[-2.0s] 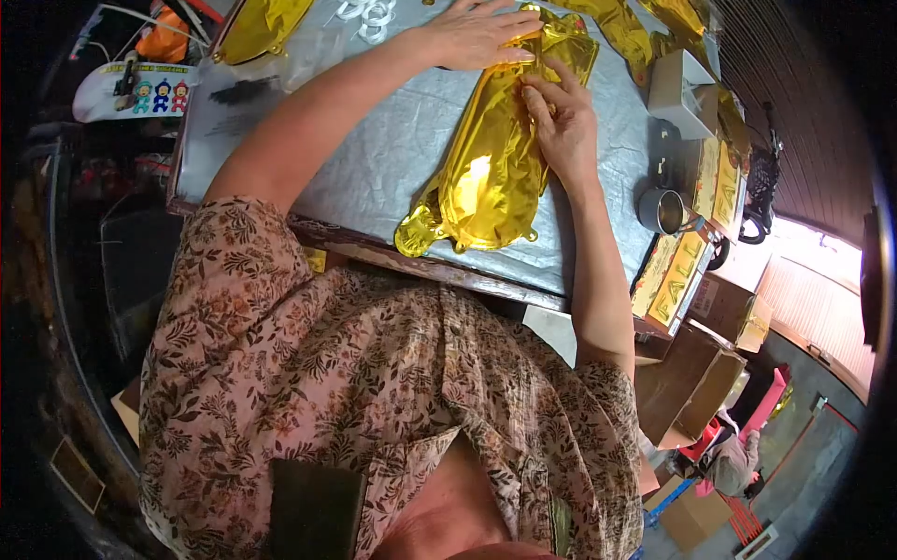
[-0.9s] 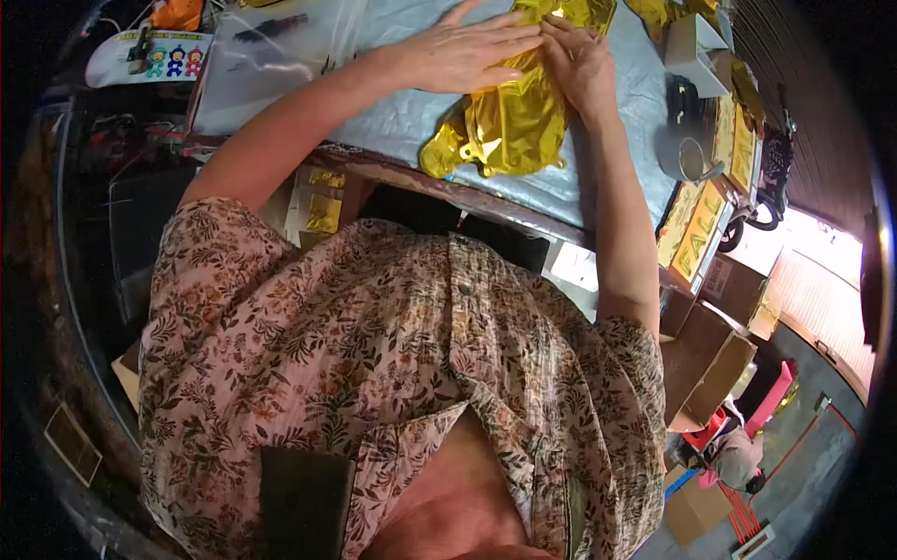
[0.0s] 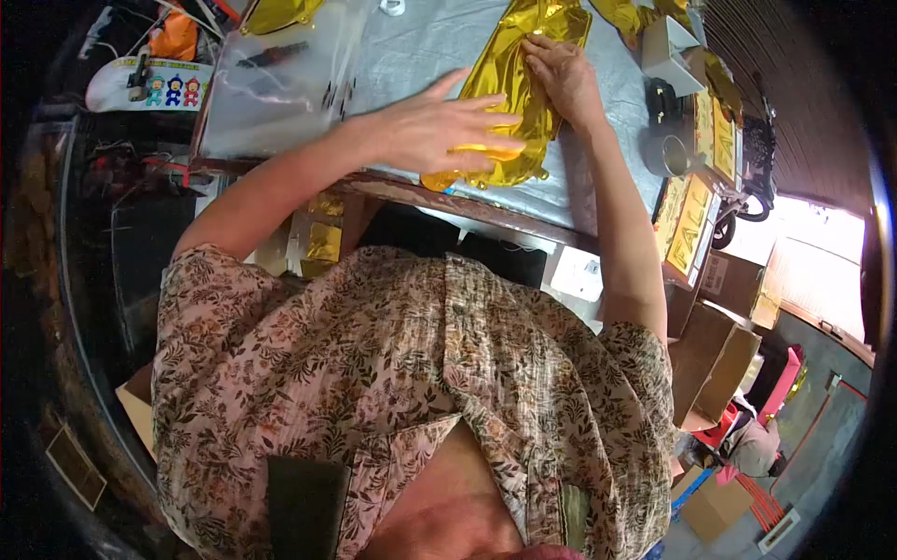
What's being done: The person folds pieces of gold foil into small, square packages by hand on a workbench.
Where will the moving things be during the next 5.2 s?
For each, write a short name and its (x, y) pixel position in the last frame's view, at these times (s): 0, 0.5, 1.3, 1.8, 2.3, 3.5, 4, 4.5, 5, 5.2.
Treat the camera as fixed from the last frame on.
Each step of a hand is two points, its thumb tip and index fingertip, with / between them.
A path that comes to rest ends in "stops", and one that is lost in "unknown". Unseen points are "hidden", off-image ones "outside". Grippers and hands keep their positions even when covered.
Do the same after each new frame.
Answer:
gold foil balloon: (513, 87) (509, 95) (509, 104) (520, 106) (533, 70) (525, 90) (537, 57) (539, 57) (536, 56) (536, 65)
left hand: (493, 160)/(520, 133) (518, 20)/(534, 1) (466, 83)/(503, 70) (483, 96)/(524, 100) (478, 87)/(487, 80) (468, 92)/(486, 85) (491, 78)/(466, 69) (493, 75)/(464, 68) (491, 80)/(469, 73) (489, 92)/(485, 75)
right hand: (532, 59)/(525, 43) (532, 62)/(526, 42) (538, 60)/(528, 40) (530, 59)/(527, 40) (587, 99)/(568, 62) (559, 129)/(549, 105) (551, 113)/(556, 109) (559, 103)/(566, 110) (561, 112)/(565, 113) (562, 125)/(569, 117)

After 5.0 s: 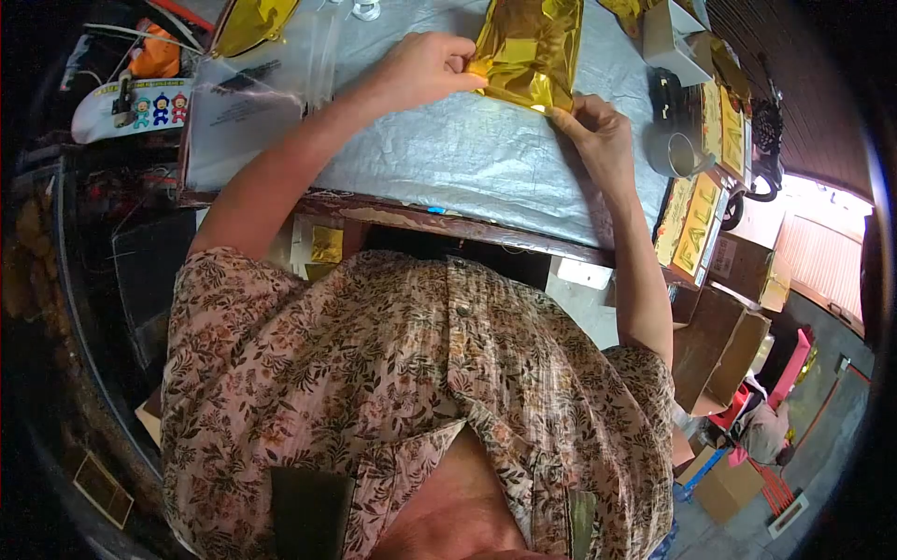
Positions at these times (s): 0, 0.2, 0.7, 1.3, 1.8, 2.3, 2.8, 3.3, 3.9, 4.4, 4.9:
gold foil balloon: (527, 53) (527, 65) (516, 109) (513, 117) (519, 96) (522, 85) (526, 71) (525, 63) (524, 58) (530, 47) (531, 52)
left hand: (478, 84)/(454, 77) (477, 99)/(471, 79) (455, 116)/(480, 113) (455, 124)/(476, 120) (452, 120)/(471, 110) (456, 123)/(472, 104) (480, 108)/(461, 94) (484, 101)/(458, 86) (484, 99)/(450, 88) (494, 65)/(479, 38) (490, 52)/(494, 23)
right hand: (557, 114)/(562, 113) (558, 129)/(566, 119) (564, 147)/(560, 124) (561, 149)/(545, 128) (560, 146)/(551, 131) (556, 145)/(549, 127) (549, 128)/(550, 121) (550, 121)/(556, 119) (566, 121)/(578, 101) (498, 157)/(508, 96) unknown

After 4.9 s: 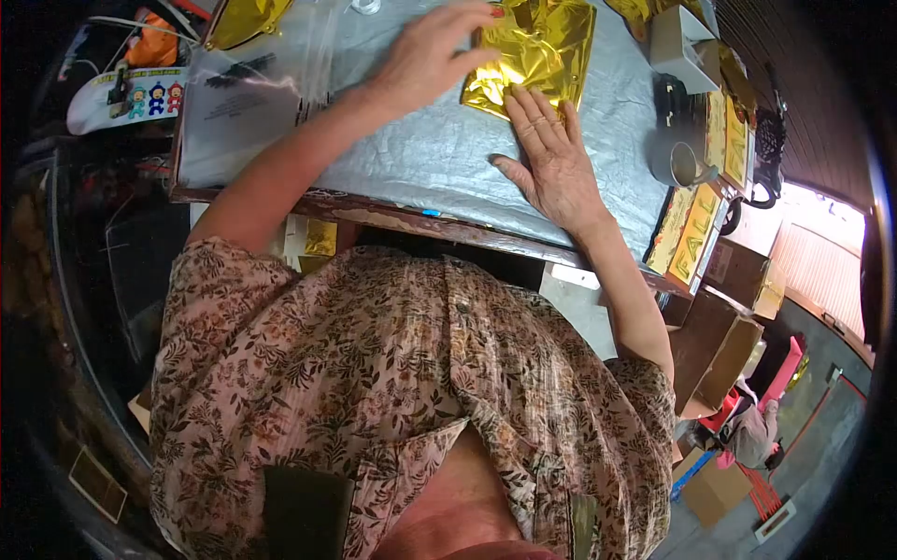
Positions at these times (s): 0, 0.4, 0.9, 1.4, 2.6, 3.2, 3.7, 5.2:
gold foil balloon: (535, 53) (537, 65) (529, 114) (531, 110) (541, 65) (538, 60) (544, 50) (546, 63)
left hand: (493, 52)/(498, 21) (486, 106)/(464, 84) (466, 121)/(491, 109) (467, 131)/(489, 121) (490, 99)/(464, 94) (486, 98)/(461, 91) (502, 84)/(518, 46) (480, 96)/(469, 93)

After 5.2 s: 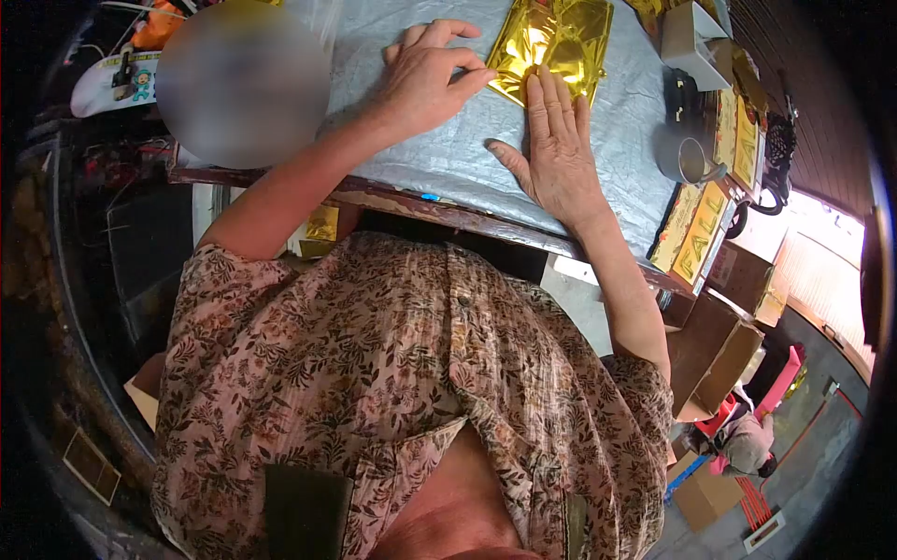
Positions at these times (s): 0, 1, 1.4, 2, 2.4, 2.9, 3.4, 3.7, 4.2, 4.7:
gold foil balloon: (554, 49) (556, 62) (558, 68) (554, 59) (547, 59) (553, 64) (532, 123) (529, 123) (527, 128) (487, 130)
left hand: (484, 80)/(474, 78) (523, 86)/(551, 52) (520, 87)/(550, 52) (521, 89)/(545, 47) (522, 94)/(495, 28) (502, 99)/(495, 71) (478, 116)/(488, 112) (469, 105)/(490, 107) (521, 97)/(569, 100) (414, 105)/(431, 70)
right hand: (491, 145)/(536, 76) (494, 174)/(536, 103) (531, 186)/(556, 120) (626, 80)/(626, 54) (577, 138)/(594, 129) (576, 138)/(592, 137) (581, 158)/(585, 138) (581, 164)/(582, 141) (578, 168)/(577, 131) (592, 164)/(571, 131)

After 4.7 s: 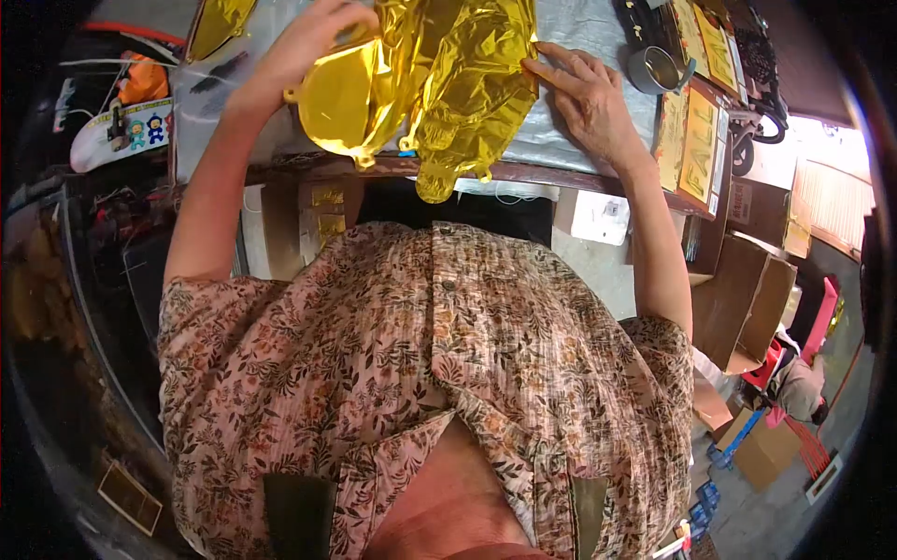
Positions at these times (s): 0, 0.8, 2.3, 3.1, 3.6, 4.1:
gold foil balloon: (442, 77) (433, 60) (425, 55) (419, 55) stops
left hand: (364, 67)/(374, 35) (394, 21)/(403, 3) outside outside (389, 28)/(337, 19) (408, 45)/(348, 14)
right hand: (559, 91)/(527, 63) (546, 71)/(519, 32) (467, 10)/outside (464, 33)/outside (450, 49)/(433, 24) (448, 52)/(427, 28)

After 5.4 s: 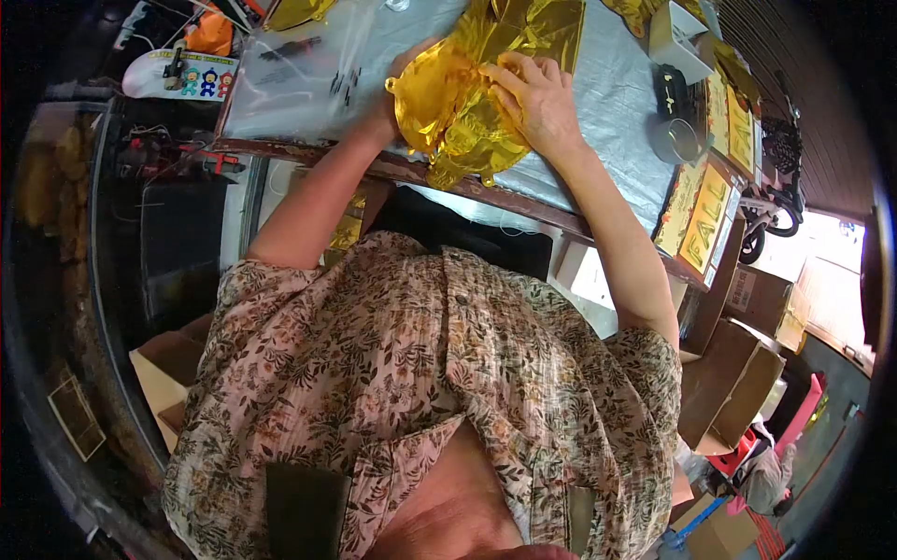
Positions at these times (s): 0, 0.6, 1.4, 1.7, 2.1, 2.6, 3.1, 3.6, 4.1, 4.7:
gold foil balloon: (488, 81) (509, 88) (513, 85) (513, 89) (508, 92) (513, 96) (518, 94) (520, 83) (517, 93) (518, 92)
left hand: (449, 79)/(461, 54) (485, 75)/(492, 60) (523, 23)/(536, 8) (521, 22)/(534, 7) (524, 21)/(532, 9) (458, 89)/(490, 86) (478, 97)/(511, 95) (483, 96)/(511, 81) (473, 86)/(489, 73) (464, 85)/(481, 82)
right hand: (500, 90)/(487, 67) (517, 82)/(522, 49) (536, 76)/(546, 56) (541, 76)/(547, 56) (550, 92)/(532, 75) (575, 101)/(546, 84) (582, 117)/(561, 92) (554, 126)/(548, 91) (559, 120)/(547, 100) (554, 124)/(550, 104)

